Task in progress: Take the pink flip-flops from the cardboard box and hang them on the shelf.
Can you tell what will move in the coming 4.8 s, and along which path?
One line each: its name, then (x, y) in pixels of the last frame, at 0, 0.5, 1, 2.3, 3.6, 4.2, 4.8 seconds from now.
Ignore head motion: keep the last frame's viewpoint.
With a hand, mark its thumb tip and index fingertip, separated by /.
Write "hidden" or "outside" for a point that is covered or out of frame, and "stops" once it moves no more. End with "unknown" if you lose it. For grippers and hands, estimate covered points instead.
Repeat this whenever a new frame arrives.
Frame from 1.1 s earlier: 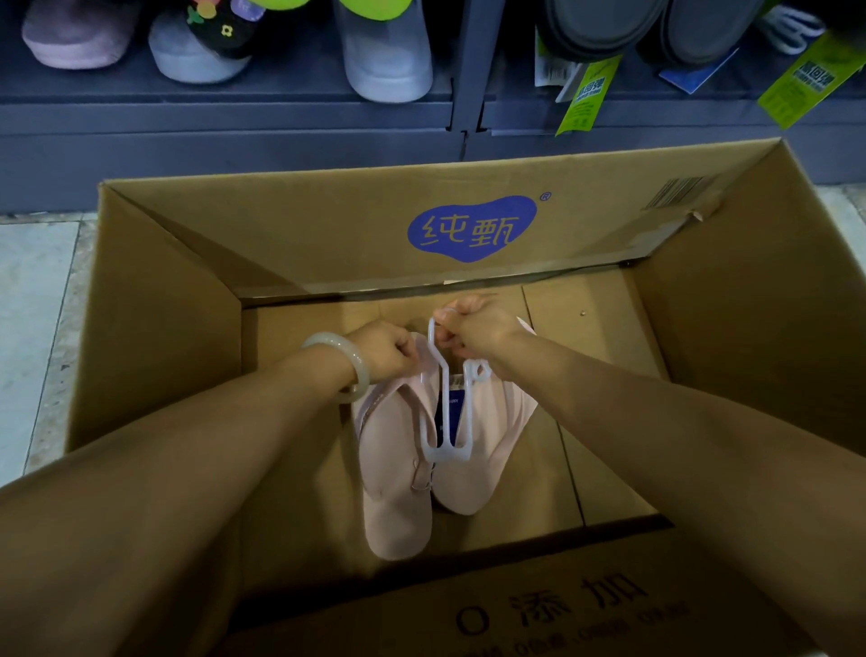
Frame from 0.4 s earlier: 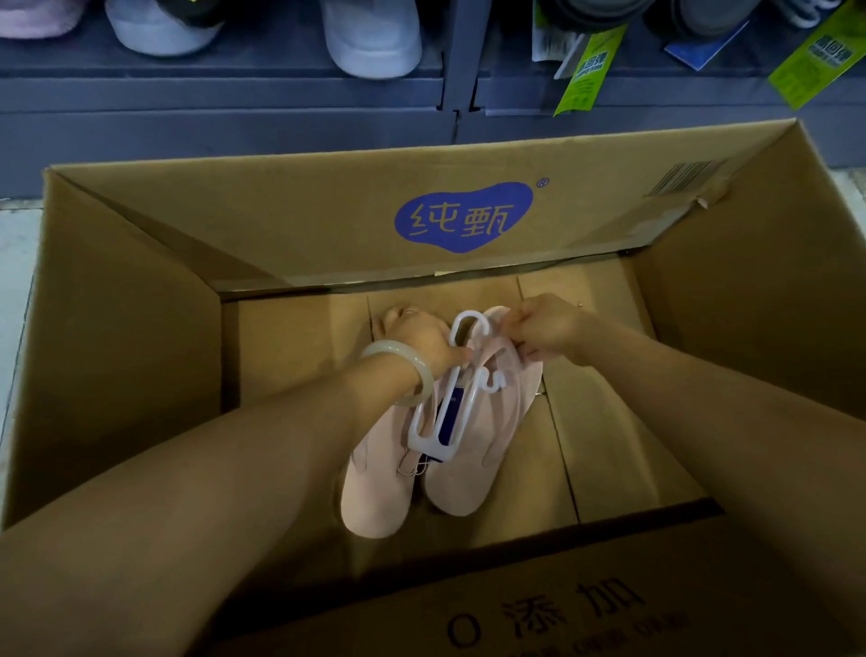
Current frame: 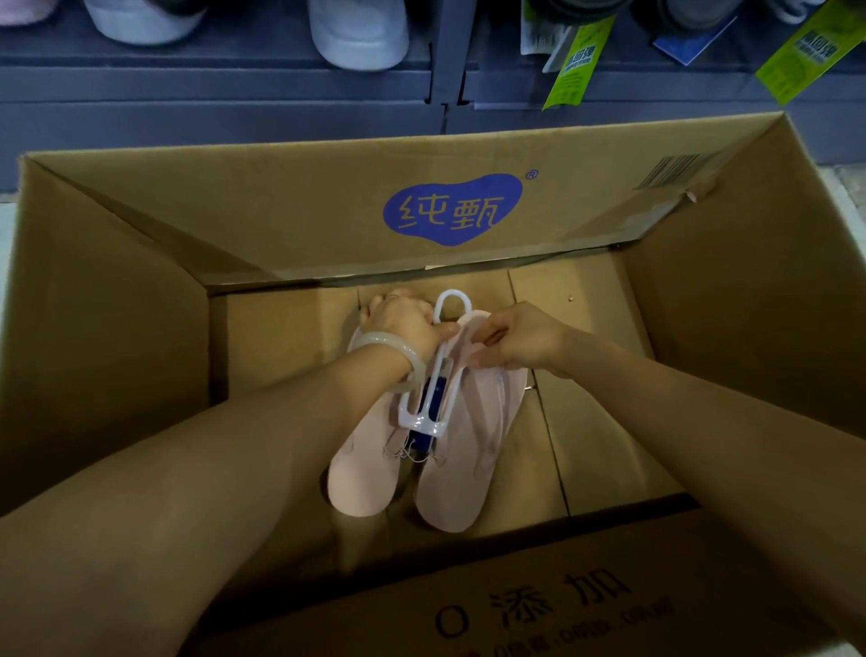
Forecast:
pink flip-flops on a white hanger: (424, 423) (431, 416) (438, 417) (447, 411) hidden hidden hidden
left hand: (458, 317)/(436, 329) (458, 311)/(442, 329) (457, 314)/(433, 329) (437, 306)/(436, 304) unknown
right hand: (465, 364)/(468, 345) (473, 344)/(474, 302) (497, 370)/(480, 339) (439, 252)/(442, 276) unknown

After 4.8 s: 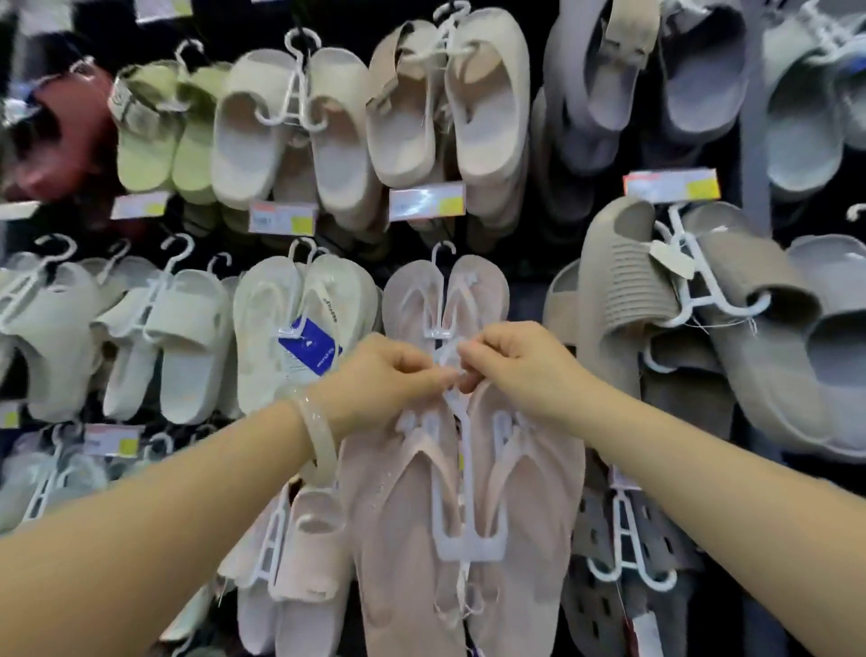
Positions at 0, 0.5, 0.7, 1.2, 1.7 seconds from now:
pink flip-flops on a white hanger: (464, 535) (434, 363) (435, 352) (441, 345) (441, 339)
left hand: (457, 367)/(441, 396) (424, 239)/(416, 261) (424, 234)/(416, 259) (429, 233)/(431, 251) (451, 314)/(442, 255)
right hand: (457, 337)/(463, 373) (444, 230)/(443, 249) (433, 233)/(440, 245) (446, 241)/(455, 255) (444, 284)/(459, 260)

